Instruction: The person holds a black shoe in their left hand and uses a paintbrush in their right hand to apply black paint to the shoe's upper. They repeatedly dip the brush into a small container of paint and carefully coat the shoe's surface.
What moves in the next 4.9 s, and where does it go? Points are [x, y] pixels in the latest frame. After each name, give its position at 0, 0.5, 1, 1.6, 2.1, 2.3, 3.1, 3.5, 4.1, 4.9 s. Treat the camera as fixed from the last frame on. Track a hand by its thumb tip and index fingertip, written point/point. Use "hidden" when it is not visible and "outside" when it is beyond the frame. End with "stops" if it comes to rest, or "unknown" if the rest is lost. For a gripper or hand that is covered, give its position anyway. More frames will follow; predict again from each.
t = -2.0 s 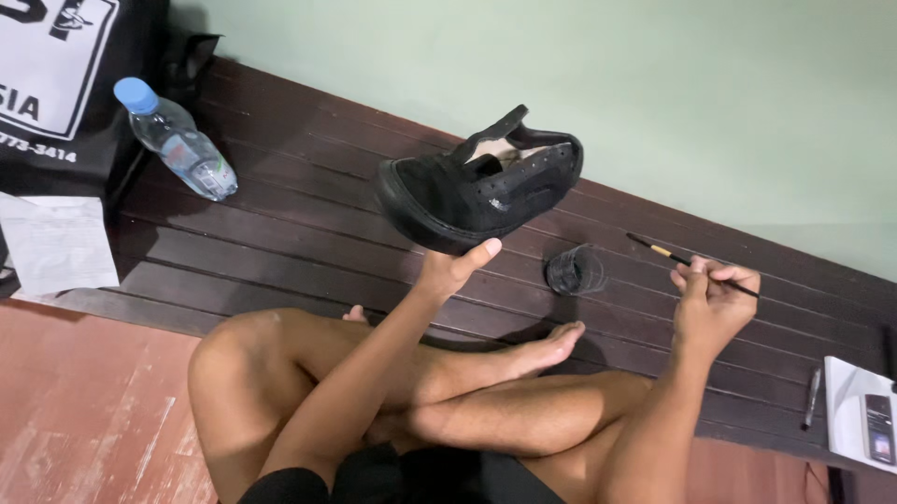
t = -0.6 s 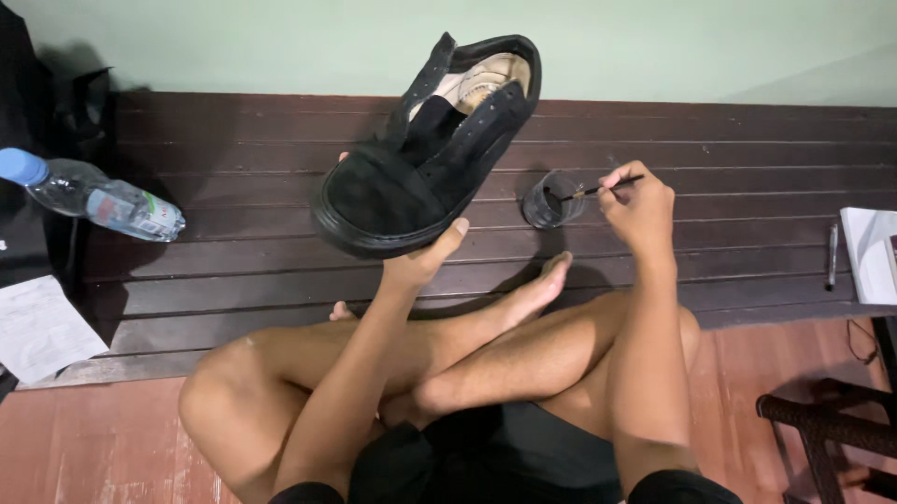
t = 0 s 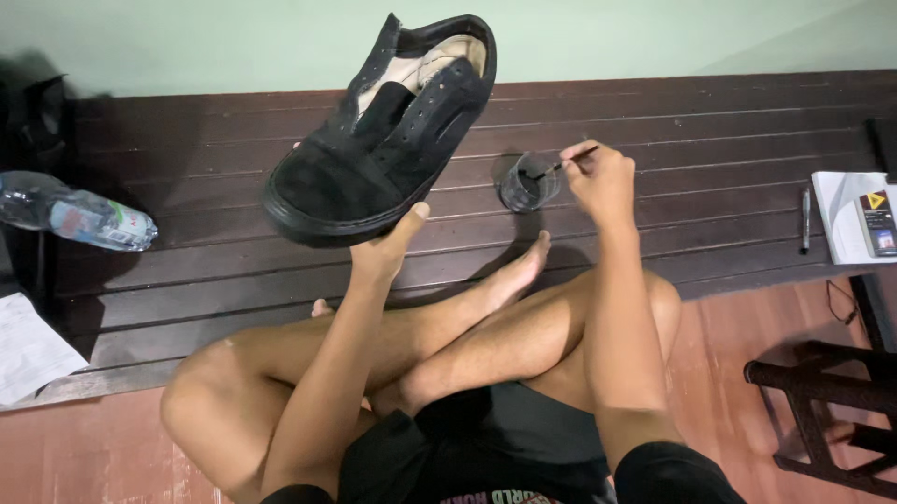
black laceless sneaker: [385, 140] [377, 141] [380, 151] [386, 172] [410, 186] stops
black paintbrush with yellow band: [566, 161] [552, 163] [549, 164] [620, 137] [555, 190] [554, 190] [563, 187] [569, 187] [590, 179] [528, 228]
left hand: [421, 205]/[394, 169] [410, 209]/[391, 172] [403, 218]/[382, 178] [417, 233]/[380, 195] [436, 244]/[399, 200] [436, 244]/[386, 195] [425, 241]/[407, 208] [424, 241]/[407, 209] [425, 244]/[408, 209] [425, 242]/[420, 220]
right hand: [568, 163]/[563, 157] [546, 168]/[543, 163] [551, 164]/[548, 162] [629, 139]/[639, 137] [571, 195]/[594, 198] [568, 192]/[594, 196] [577, 190]/[601, 196] [583, 189]/[610, 199] [607, 178]/[630, 189] [518, 226]/[538, 248]

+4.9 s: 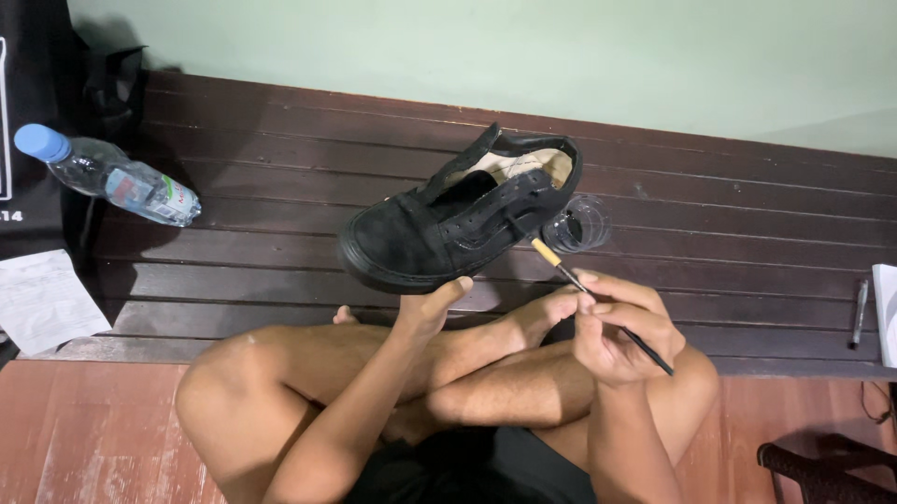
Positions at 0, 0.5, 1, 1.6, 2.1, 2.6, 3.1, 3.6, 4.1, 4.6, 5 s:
black paintbrush with yellow band: [584, 291] [604, 276] [609, 271] [622, 270] [627, 260] [554, 299] [604, 274] [588, 268] [557, 293] [596, 272] [603, 274]
left hand: [465, 275]/[465, 252] [465, 275]/[462, 248] [462, 271]/[456, 237] [465, 272]/[450, 230] [467, 272]/[451, 232] [467, 268]/[460, 242] [470, 270]/[462, 242] [468, 272]/[462, 241] [462, 270]/[456, 240] [466, 271]/[460, 249] [463, 270]/[456, 240]
right hand: [574, 287]/[592, 314] [599, 276]/[613, 305] [608, 270]/[623, 294] [629, 280]/[652, 292] [638, 267]/[662, 281] [543, 301]/[560, 325] [594, 273]/[609, 302] [589, 266]/[603, 288] [550, 291]/[565, 317] [595, 273]/[607, 302] [604, 279]/[617, 299]

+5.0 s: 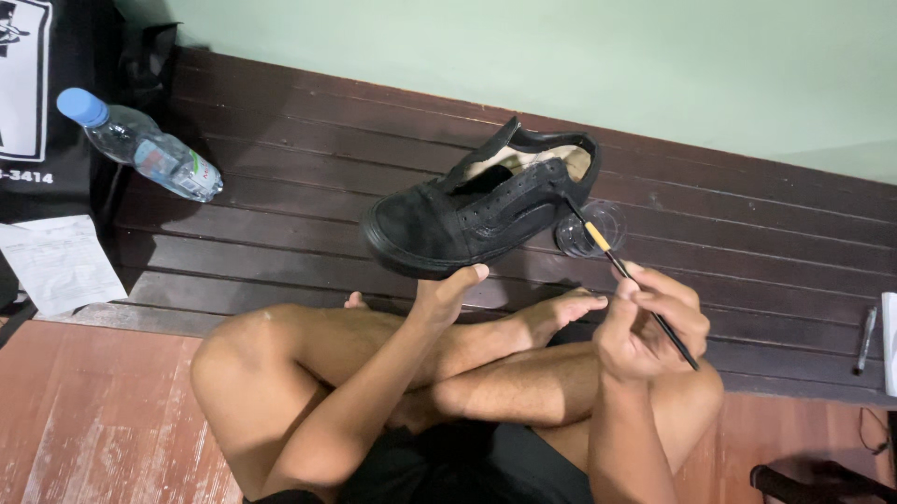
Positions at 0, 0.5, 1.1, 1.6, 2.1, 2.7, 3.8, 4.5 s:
black paintbrush with yellow band: [625, 274] [640, 274] [591, 276] [592, 275] [600, 269] [580, 290] [649, 270] [610, 297]
left hand: [482, 264]/[478, 233] [478, 263]/[475, 232] [483, 264]/[471, 246] [489, 264]/[475, 251] [482, 266]/[478, 229] [489, 264]/[482, 234] [490, 272]/[487, 244] [491, 270]/[484, 242]
right hand: [626, 279]/[638, 301] [645, 279]/[657, 302] [585, 272]/[594, 303] [590, 273]/[596, 302] [598, 268]/[603, 294] [578, 288]/[597, 311] [658, 273]/[669, 296] [621, 297]/[637, 317]

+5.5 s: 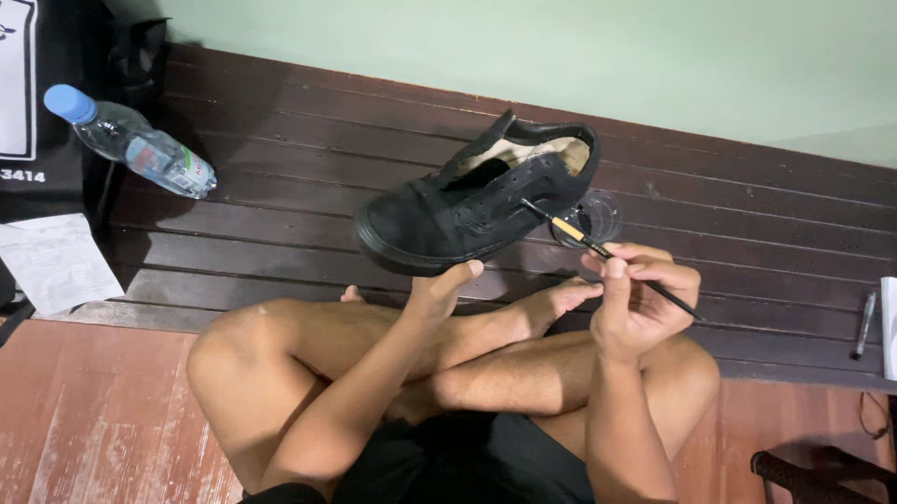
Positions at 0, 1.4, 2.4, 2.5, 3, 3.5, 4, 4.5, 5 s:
black laceless sneaker: [476, 199] [476, 201] [461, 187] [456, 182] [448, 179] [460, 178] [461, 184] [476, 201] [467, 217]
black paintbrush with yellow band: [607, 255] [650, 258] [632, 218] [622, 217] [614, 216] [615, 218] [693, 214] [758, 187] [671, 253]
left hand: [479, 259]/[473, 226] [471, 258]/[467, 207] [445, 236]/[435, 187] [400, 232]/[415, 194] [342, 236]/[382, 181] [414, 229]/[421, 183] [451, 249]/[411, 182] [481, 275]/[412, 192] [478, 286]/[464, 241]
right hand: [615, 256]/[633, 278] [658, 263]/[666, 284] [637, 222]/[639, 219] [625, 221]/[624, 218] [614, 218]/[611, 213] [619, 219]/[618, 217] [714, 221]/[729, 229] [788, 198]/[820, 206] [679, 252]/[708, 258]

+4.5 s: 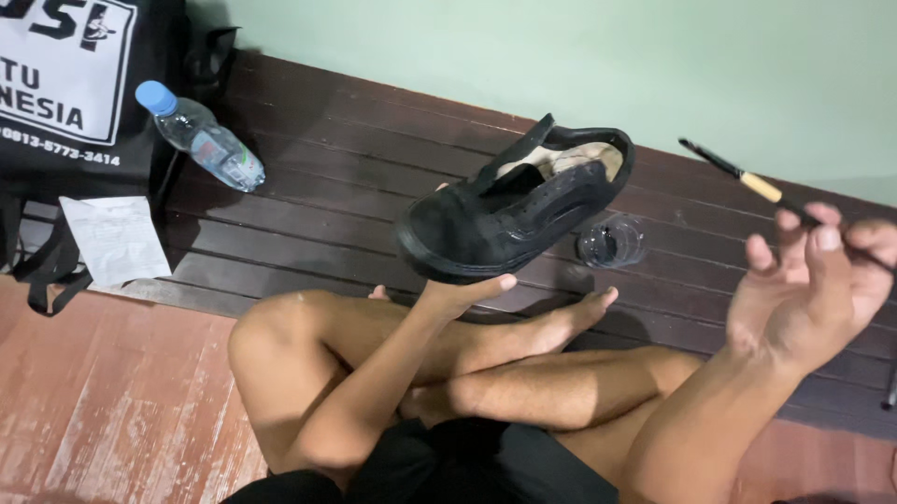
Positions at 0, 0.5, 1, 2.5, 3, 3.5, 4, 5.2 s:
black laceless sneaker: [513, 206] [501, 221] [498, 217] [494, 220] stops
black paintbrush with yellow band: [796, 211] [704, 268] [628, 281] [614, 288] [619, 290] [630, 288] [622, 289] [642, 266]
left hand: [512, 277]/[451, 193] [507, 289]/[496, 244] [516, 275]/[435, 205] [506, 289]/[488, 250] [499, 288]/[477, 235] [499, 291]/[494, 259] [502, 291]/[488, 246] [496, 290]/[485, 246]
right hand: [826, 223]/[859, 234] [712, 268]/[741, 276] [641, 283]/[668, 291] [613, 291]/[632, 300] [615, 293]/[634, 301] [623, 288]/[641, 297] [617, 293]/[635, 301] [648, 269]/[663, 274]

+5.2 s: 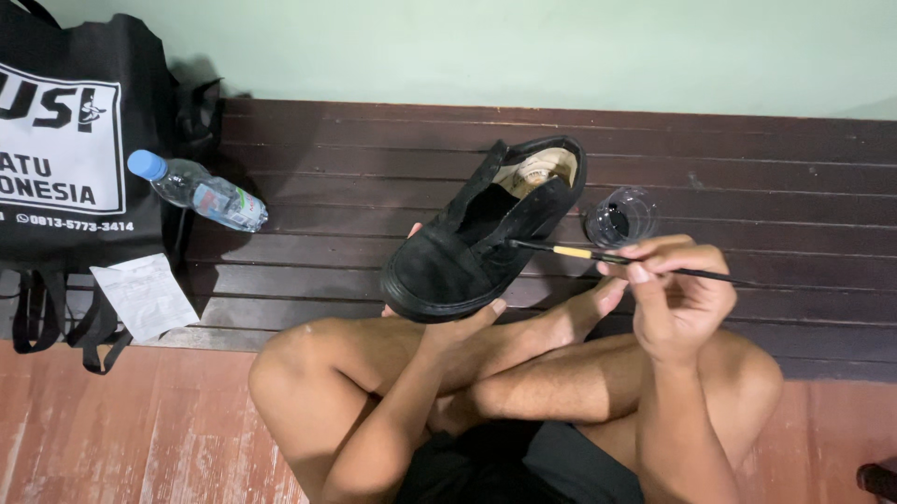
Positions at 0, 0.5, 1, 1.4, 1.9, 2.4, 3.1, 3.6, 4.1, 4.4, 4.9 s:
black paintbrush with yellow band: [629, 262] [631, 251] [654, 250] [655, 256] [649, 246] [710, 210] [651, 209] [662, 218] [665, 285] [612, 289] [611, 287]
left hand: [499, 302]/[480, 259] [498, 307]/[468, 257] [496, 305]/[467, 257] [498, 306]/[452, 249] [499, 307]/[458, 249] [490, 300]/[426, 247] [475, 303]/[452, 249] [480, 302]/[445, 250] [503, 308]/[474, 257] [504, 311]/[493, 275] [520, 310]/[495, 293]
right hand: [636, 263]/[653, 266] [638, 250]/[655, 254] [666, 251]/[685, 257] [666, 258]/[690, 261] [661, 245]/[683, 255] [722, 217]/[716, 210] [658, 214]/[653, 208] [665, 219]/[670, 219] [678, 281]/[695, 287] [620, 288]/[633, 292] [608, 292]/[625, 296]

